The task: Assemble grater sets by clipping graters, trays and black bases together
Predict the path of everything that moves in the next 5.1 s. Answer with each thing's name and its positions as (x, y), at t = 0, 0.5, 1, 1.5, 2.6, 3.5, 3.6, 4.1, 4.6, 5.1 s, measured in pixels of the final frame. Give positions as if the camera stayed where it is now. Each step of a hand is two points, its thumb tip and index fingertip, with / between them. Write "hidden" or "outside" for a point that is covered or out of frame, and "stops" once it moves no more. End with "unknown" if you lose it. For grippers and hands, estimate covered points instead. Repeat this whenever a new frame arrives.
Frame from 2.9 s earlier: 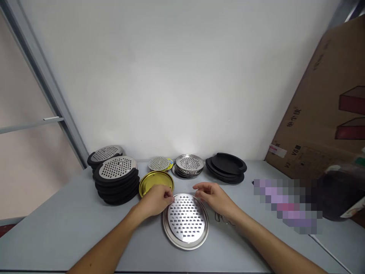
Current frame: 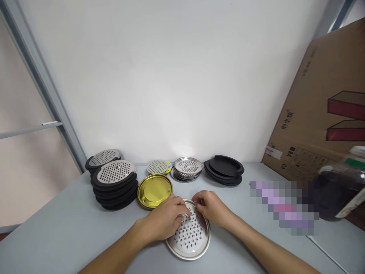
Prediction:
rimmed perforated silver grater lid: (188, 165) (188, 165) (188, 165) hidden (185, 203) (186, 225) (186, 225) stops
left hand: (183, 217)/(193, 217) (182, 210)/(190, 211) (178, 199)/(185, 201) (177, 197)/(183, 199) (173, 193)/(171, 188) (171, 213)/(173, 204) (170, 214)/(173, 204) (177, 213)/(175, 198) (182, 261)/(191, 204) (179, 259)/(188, 202)
right hand: (201, 206)/(193, 205) (196, 185)/(192, 182) (197, 173)/(194, 175) unknown

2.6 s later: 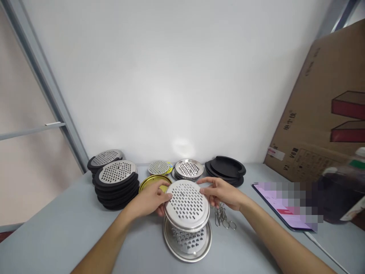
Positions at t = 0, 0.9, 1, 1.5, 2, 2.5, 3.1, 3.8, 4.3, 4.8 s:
rimmed perforated silver grater lid: (186, 204) (188, 226) (188, 226) (190, 226) stops
left hand: (175, 193)/(173, 188) (172, 214)/(175, 205) (172, 215)/(175, 205) (179, 214)/(177, 198) (184, 263)/(192, 205) (181, 260)/(190, 203) (181, 261)/(190, 204) (184, 266)/(191, 205) (190, 252)/(193, 204) (193, 233)/(192, 200)
right hand: (200, 190)/(197, 185) (197, 209)/(196, 209) (197, 209)/(195, 208) (200, 212)/(195, 203) (216, 251)/(190, 205) (216, 249)/(189, 203) (216, 251)/(189, 201) (220, 174)/(219, 174) (222, 171)/(221, 169) (224, 164)/(224, 169)

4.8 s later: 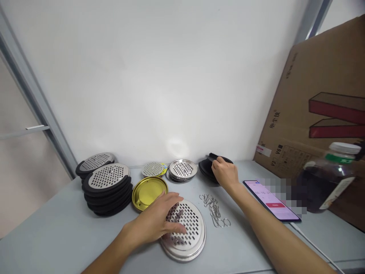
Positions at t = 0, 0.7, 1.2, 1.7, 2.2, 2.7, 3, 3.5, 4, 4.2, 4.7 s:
round silver metal tray: (183, 234) (183, 234) (183, 234) (183, 234) (183, 234) (185, 231) (204, 233) (200, 212) (188, 214) (188, 214) hidden
rimmed perforated silver grater lid: (184, 228) (183, 229) (183, 229) (183, 229) (183, 228) (186, 227) (203, 230) (198, 206) (186, 210) (186, 210) (188, 222)
black plastic base: (220, 164) (184, 182) (173, 197) (169, 188) (169, 188) (166, 185) (164, 185) (166, 207) (172, 218) (173, 218) (180, 226)
left hand: (186, 234)/(185, 200) (165, 178)/(177, 186) (163, 180)/(169, 184) (156, 177)/(160, 175) (156, 177)/(159, 175) (153, 176)/(156, 175) (151, 179)/(152, 175) (157, 205)/(155, 196) (173, 208)/(167, 195) (172, 209)/(166, 195) (177, 213)/(167, 195)
right hand: (216, 163)/(215, 168) (198, 196)/(194, 191) (197, 205)/(193, 201) (188, 202)/(191, 197) (185, 210)/(190, 204) (189, 202)/(196, 204) (203, 202)/(205, 204) (206, 184)/(208, 194) (197, 191)/(194, 184) (199, 188)/(196, 180) (197, 190)/(191, 185)

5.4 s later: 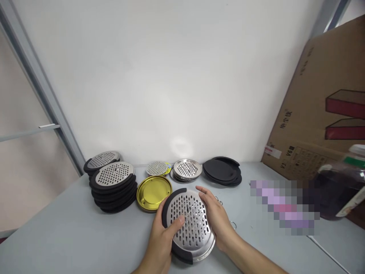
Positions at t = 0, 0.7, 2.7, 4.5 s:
rimmed perforated silver grater lid: (189, 225) (191, 234) (187, 234) (187, 234)
black plastic base: (184, 228) (185, 238) stops
left hand: (181, 213)/(170, 196) (174, 212)/(174, 209) unknown
right hand: (201, 192)/(197, 186) (196, 203)/(195, 205) (194, 207)/(191, 200) (204, 198)/(200, 194)

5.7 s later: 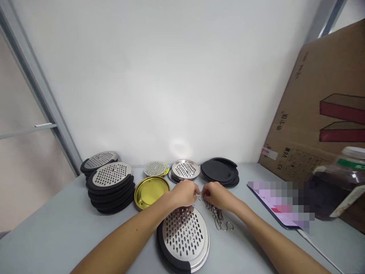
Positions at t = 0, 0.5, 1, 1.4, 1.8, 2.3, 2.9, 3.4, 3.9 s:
small metal wire clip: (202, 197) (204, 199) (199, 200) (196, 196) (197, 195) (198, 202) (196, 195) (187, 204) (183, 206)
left hand: (194, 196)/(200, 195) (199, 204)/(199, 200) (196, 198)/(198, 195) (188, 193)/(186, 199) (187, 211)/(188, 215) (185, 209)/(186, 211) (186, 205)/(186, 209) (188, 202)/(185, 207) (183, 206)/(181, 211)
right hand: (210, 196)/(204, 196) (210, 203)/(208, 206) (206, 203)/(205, 205) (202, 196)/(200, 199) (204, 197)/(201, 196) (204, 207)/(204, 206) (202, 198)/(199, 198) (192, 207)/(192, 213) (187, 211)/(177, 207)

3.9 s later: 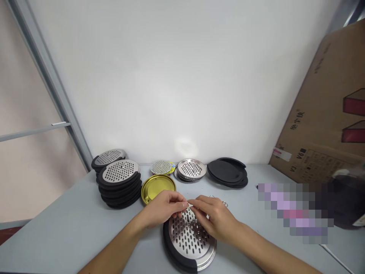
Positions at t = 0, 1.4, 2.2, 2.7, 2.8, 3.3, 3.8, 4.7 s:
small metal wire clip: (190, 205) (189, 203) (191, 198) (191, 199) (191, 199) (188, 199) (190, 196) (188, 199)
left hand: (190, 204)/(188, 210) (191, 204)/(187, 211) (191, 201)/(187, 196) (190, 203)/(186, 203) (189, 202)/(184, 204) (184, 195)/(186, 195) (189, 195)/(192, 196) (187, 200)/(189, 200)
right hand: (194, 210)/(184, 205) (196, 213)/(191, 214) (199, 202)/(196, 208) (197, 203)/(198, 213) (197, 203)/(197, 213) (194, 202)/(192, 209) (193, 202)/(191, 206) (191, 209)/(184, 192)

